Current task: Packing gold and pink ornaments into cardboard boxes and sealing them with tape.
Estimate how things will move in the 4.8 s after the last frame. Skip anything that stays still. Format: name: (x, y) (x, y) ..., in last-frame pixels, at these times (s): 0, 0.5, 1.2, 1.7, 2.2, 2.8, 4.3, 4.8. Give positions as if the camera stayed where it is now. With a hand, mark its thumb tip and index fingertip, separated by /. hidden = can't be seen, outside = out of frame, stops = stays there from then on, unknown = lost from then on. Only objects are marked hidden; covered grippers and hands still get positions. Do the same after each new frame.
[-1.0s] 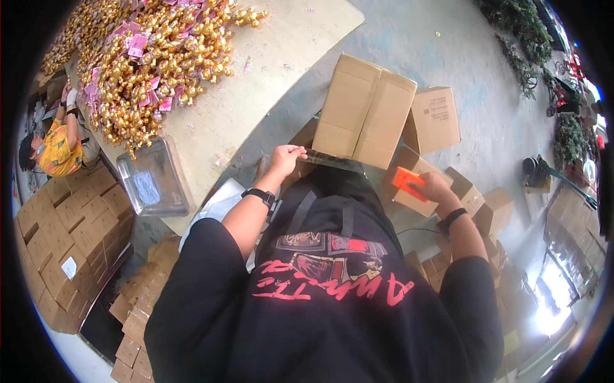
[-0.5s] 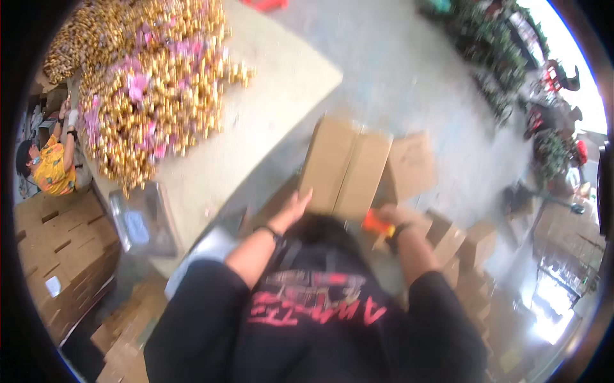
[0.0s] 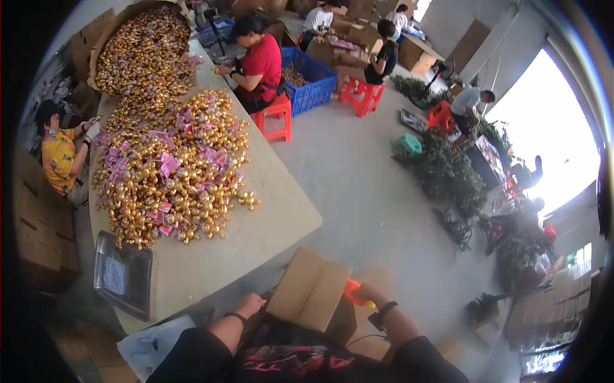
taped brown cardboard box: (310, 290) (304, 294) (306, 290) (309, 289) (303, 284) (316, 293) outside outside
orange tape dispenser with yellowish roll: (358, 293) (308, 216) (310, 218) (310, 218) (310, 218) (310, 218) hidden hidden
left hand: (269, 303)/(261, 307) (278, 310)/(263, 301) (275, 290)/(271, 299) (290, 296)/(275, 312) (291, 301)/(297, 314) (278, 287)/(275, 292) outside outside
right hand: (351, 297)/(356, 296) (293, 229)/(302, 223) (324, 312)/(314, 316) (326, 323)/(311, 338) (320, 319)/(308, 325) (328, 323)/(318, 321) outside outside

